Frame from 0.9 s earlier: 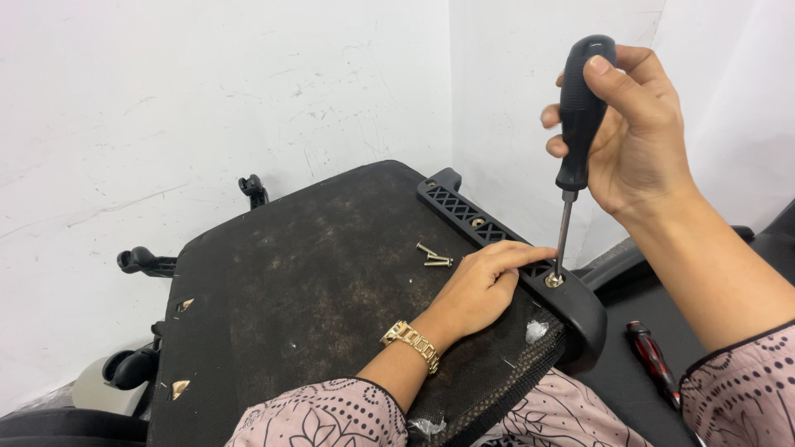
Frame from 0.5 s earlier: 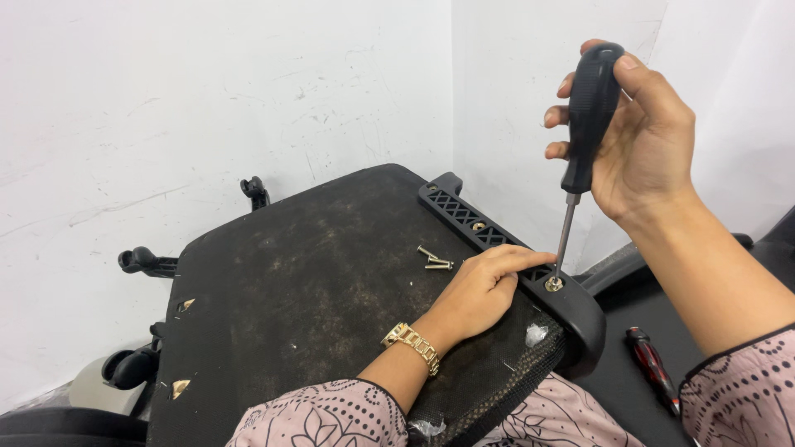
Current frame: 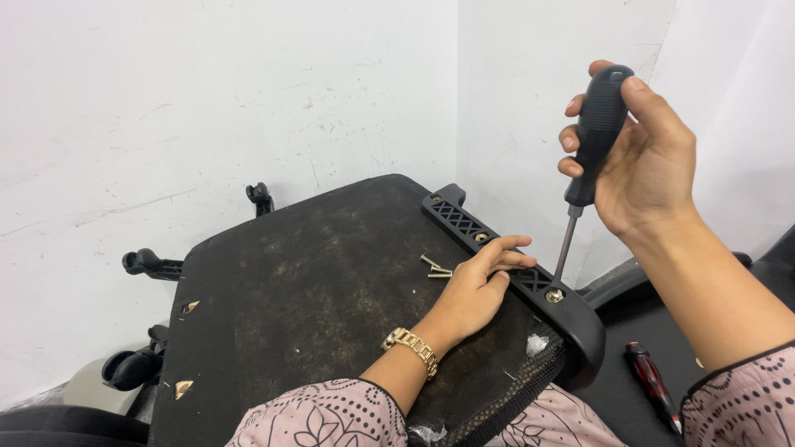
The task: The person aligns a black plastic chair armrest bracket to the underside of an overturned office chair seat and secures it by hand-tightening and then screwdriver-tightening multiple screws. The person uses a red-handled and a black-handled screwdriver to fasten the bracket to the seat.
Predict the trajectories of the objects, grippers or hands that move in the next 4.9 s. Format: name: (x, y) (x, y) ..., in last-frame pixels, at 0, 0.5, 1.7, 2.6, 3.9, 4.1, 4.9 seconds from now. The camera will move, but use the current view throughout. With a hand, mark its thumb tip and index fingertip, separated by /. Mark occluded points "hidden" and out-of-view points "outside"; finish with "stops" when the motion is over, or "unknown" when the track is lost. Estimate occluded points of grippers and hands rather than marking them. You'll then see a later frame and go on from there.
black-handled screwdriver: (586, 174) (583, 174) (578, 171) (572, 171) (578, 177) (578, 174) (568, 172)
left hand: (500, 277)/(528, 243) (501, 278)/(529, 246) (506, 288)/(549, 280) (506, 289)/(550, 276) (508, 285)/(549, 263) stops
right hand: (629, 81)/(594, 66) (634, 78)/(585, 66) (628, 57)/(572, 85) (631, 38)/(560, 110) (613, 90)/(593, 83) (641, 68)/(590, 84) (618, 62)/(559, 78)

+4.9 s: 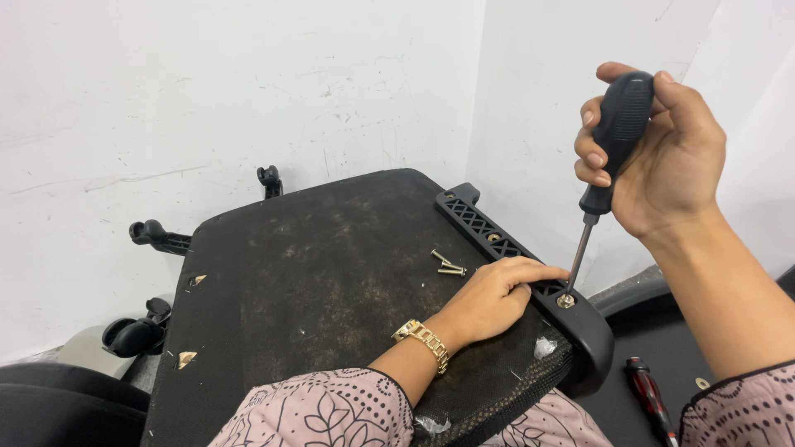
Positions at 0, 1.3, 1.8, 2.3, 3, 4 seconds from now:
right hand: (668, 74)/(603, 85) (676, 82)/(611, 112) (652, 106)/(611, 116) (667, 87)/(617, 93) (668, 85)/(616, 93) (677, 93)/(616, 101)

